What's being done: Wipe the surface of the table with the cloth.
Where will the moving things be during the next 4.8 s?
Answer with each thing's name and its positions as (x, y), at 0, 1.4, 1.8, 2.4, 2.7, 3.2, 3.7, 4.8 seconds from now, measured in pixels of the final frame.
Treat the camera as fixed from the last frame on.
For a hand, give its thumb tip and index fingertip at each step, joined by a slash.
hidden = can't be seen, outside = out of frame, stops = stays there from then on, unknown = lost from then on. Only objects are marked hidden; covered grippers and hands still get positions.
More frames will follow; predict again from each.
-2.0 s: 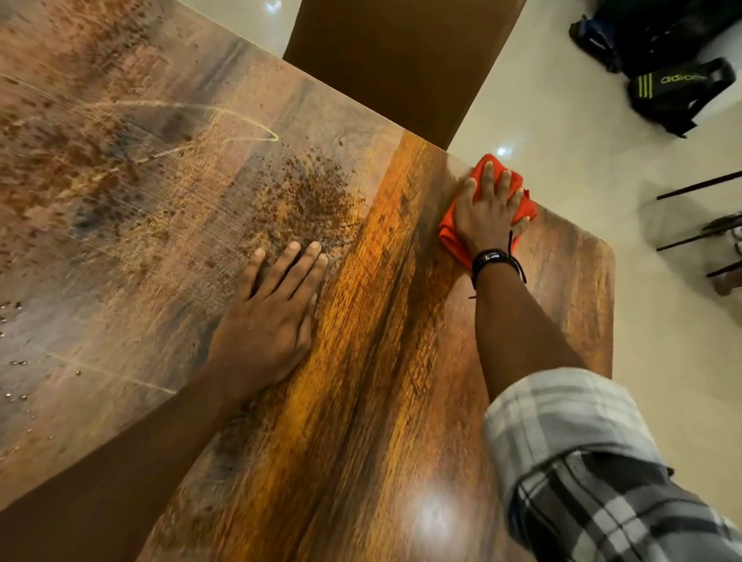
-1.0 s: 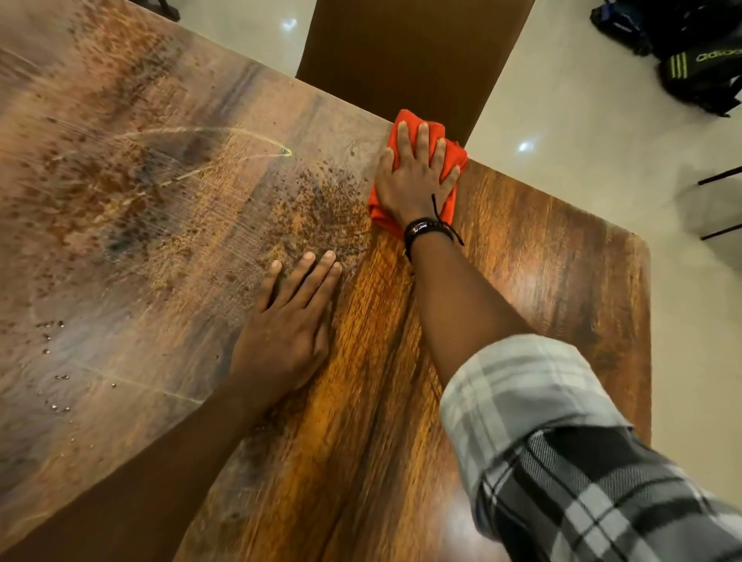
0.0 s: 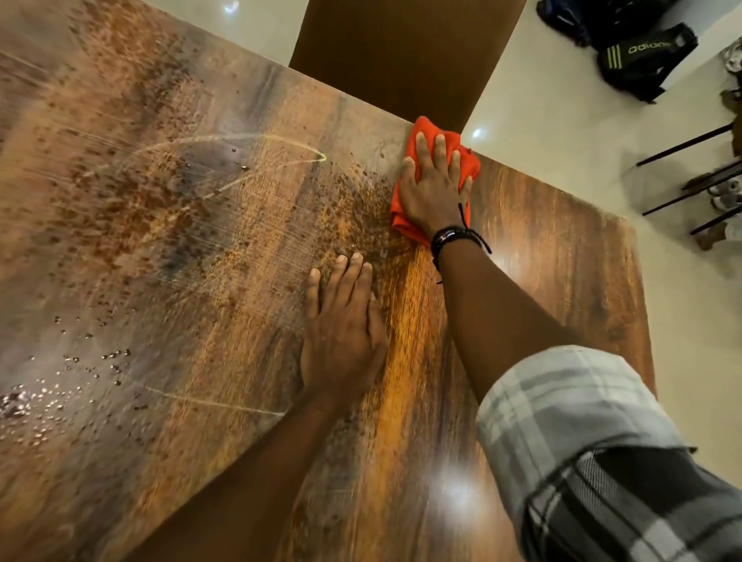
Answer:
folded orange-red cloth: (435, 181) (367, 497) (392, 296) (356, 525) (381, 374) outside outside outside
left hand: (372, 298)/(365, 262) (309, 392)/(308, 352) (308, 391)/(309, 349) (312, 398)/(312, 353) (310, 395)/(312, 353) outside/(249, 487) (252, 561)/(252, 484) (232, 433)/(237, 372)
right hand: (410, 161)/(424, 138) (324, 482)/(348, 422) (360, 278)/(380, 240) (312, 502)/(342, 441) (342, 356)/(369, 313) outside/(324, 559) outside outside

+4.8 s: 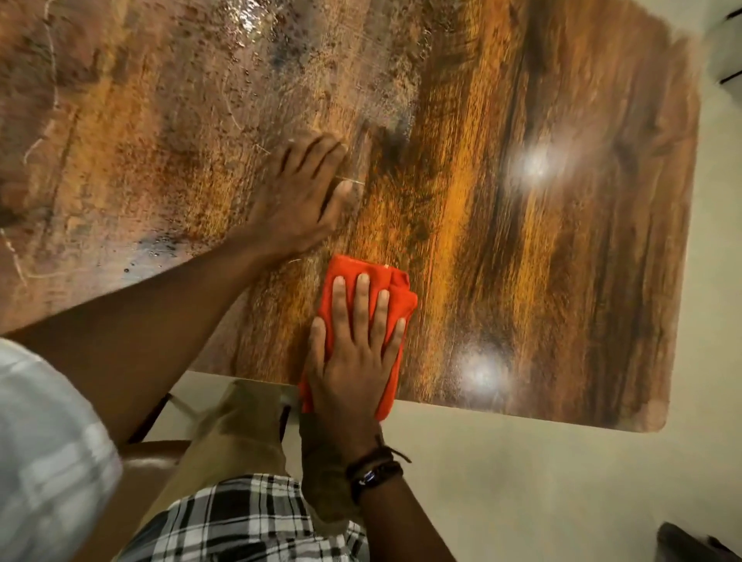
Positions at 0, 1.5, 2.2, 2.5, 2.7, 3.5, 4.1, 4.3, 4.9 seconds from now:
folded orange-red cloth: (358, 335) (407, 78) (410, 131) (449, 5) outside outside (427, 45) outside (402, 58)
left hand: (344, 184)/(339, 148) (338, 168)/(335, 142) (353, 52)/(347, 17) (355, 47)/(348, 11) (355, 48)/(351, 14) (355, 47)/(346, 9) (352, 50)/(347, 12) (351, 51)/(346, 13) (345, 44)/(334, 7)
right hand: (321, 326)/(347, 285) (377, 52)/(398, 21) (381, 113)/(401, 76) outside outside outside (400, 22)/outside outside (370, 41)/(383, 2)

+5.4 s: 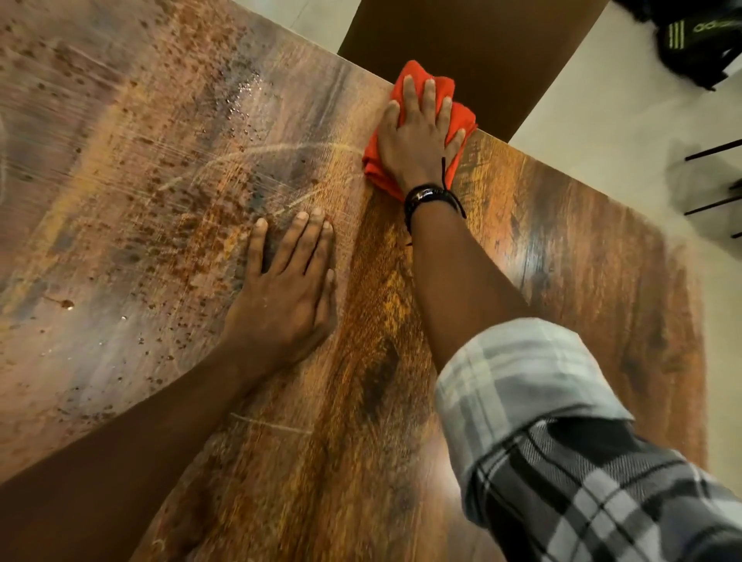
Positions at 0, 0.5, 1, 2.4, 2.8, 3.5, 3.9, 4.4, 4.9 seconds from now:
folded orange-red cloth: (419, 131) (380, 316) (407, 134) (320, 492) (375, 307) (324, 407) (298, 416) outside outside
left hand: (331, 274)/(323, 224) (325, 272)/(320, 224) (323, 277)/(321, 226) (317, 282)/(321, 229) (263, 350)/(276, 301) (200, 385)/(192, 316) (198, 385)/(195, 318) (187, 387)/(186, 319) (174, 385)/(187, 321)
right hand: (396, 105)/(412, 80) (344, 294)/(362, 250) (380, 111)/(396, 82) (280, 462)/(307, 405) (339, 286)/(365, 247) (284, 380)/(318, 334) (253, 397)/(293, 349) outside outside/(153, 530)

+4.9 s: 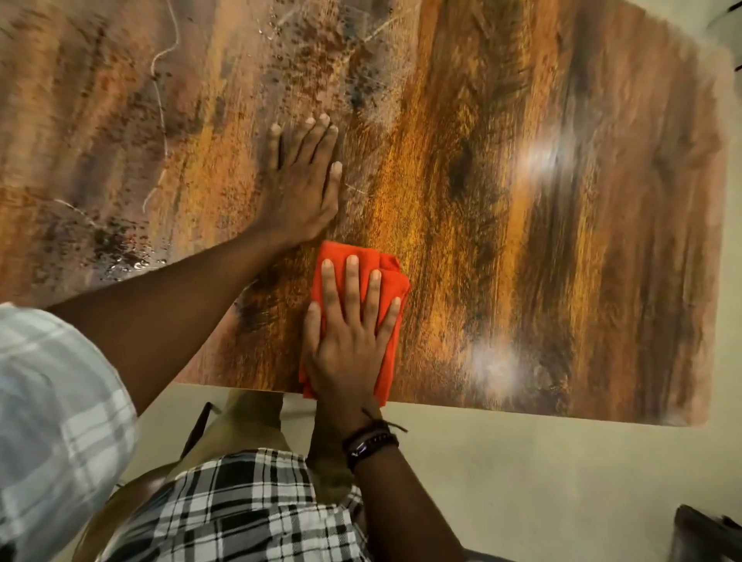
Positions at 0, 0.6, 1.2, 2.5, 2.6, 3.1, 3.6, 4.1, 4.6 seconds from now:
folded orange-red cloth: (354, 321) (375, 253) (413, 90) outside outside (436, 7) outside (391, 31) outside
left hand: (336, 164)/(329, 127) (331, 158)/(324, 126) (327, 63)/(316, 19) (317, 65)/(310, 25) (318, 65)/(312, 24) (319, 67)/(312, 26) (320, 65)/(314, 26) (320, 67)/(314, 26) (320, 60)/(315, 20)
right hand: (318, 307)/(336, 265) (342, 241)/(362, 200) (382, 69)/(400, 28) outside outside outside outside (356, 8)/outside outside

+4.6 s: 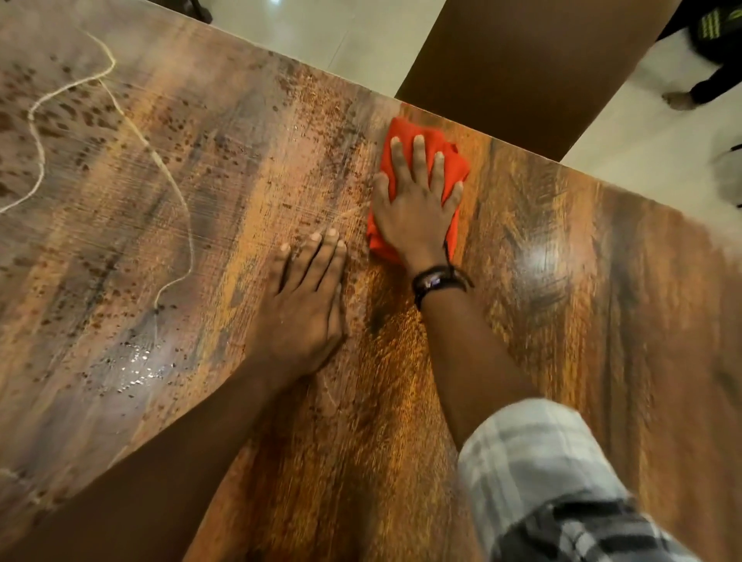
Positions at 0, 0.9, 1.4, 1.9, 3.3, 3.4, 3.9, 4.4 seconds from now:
folded orange-red cloth: (417, 192) (401, 209) (397, 265) (400, 204) (351, 472) (356, 416) (350, 396) (336, 487)
left hand: (338, 292)/(338, 244) (342, 295)/(335, 240) (342, 292)/(336, 239) (339, 295)/(338, 240) (262, 420)/(269, 364) stops
right hand: (385, 175)/(402, 140) (365, 193)/(382, 157) (364, 244)/(379, 205) (365, 187)/(379, 153) (311, 444)/(335, 393) (319, 391)/(342, 344) (309, 377)/(333, 332) (296, 458)/(323, 407)

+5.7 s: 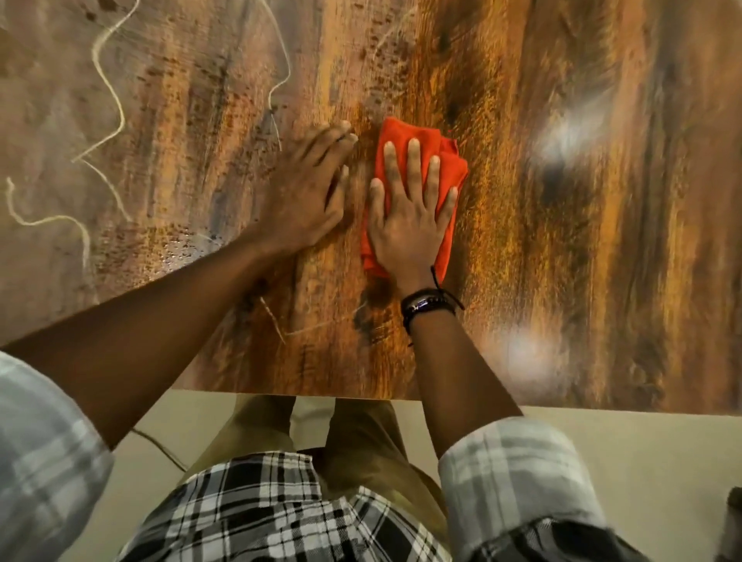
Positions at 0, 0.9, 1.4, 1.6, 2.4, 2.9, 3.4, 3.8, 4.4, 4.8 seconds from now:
folded orange-red cloth: (413, 199) (386, 169) (385, 236) (399, 110) (398, 137) outside (378, 79) outside outside (364, 61)
left hand: (344, 168)/(348, 134) (326, 171)/(330, 136) (324, 48)/(309, 10) (331, 44)/outside (334, 43)/(323, 1) (334, 43)/(327, 1) (327, 31)/outside (327, 44)/outside (328, 41)/outside (311, 37)/outside
right hand: (379, 188)/(397, 152) (350, 159)/(368, 120) (350, 226)/(367, 181) (365, 97)/(380, 50) (364, 129)/(375, 81) outside (344, 70)/(352, 24) outside outside (329, 56)/(336, 5)

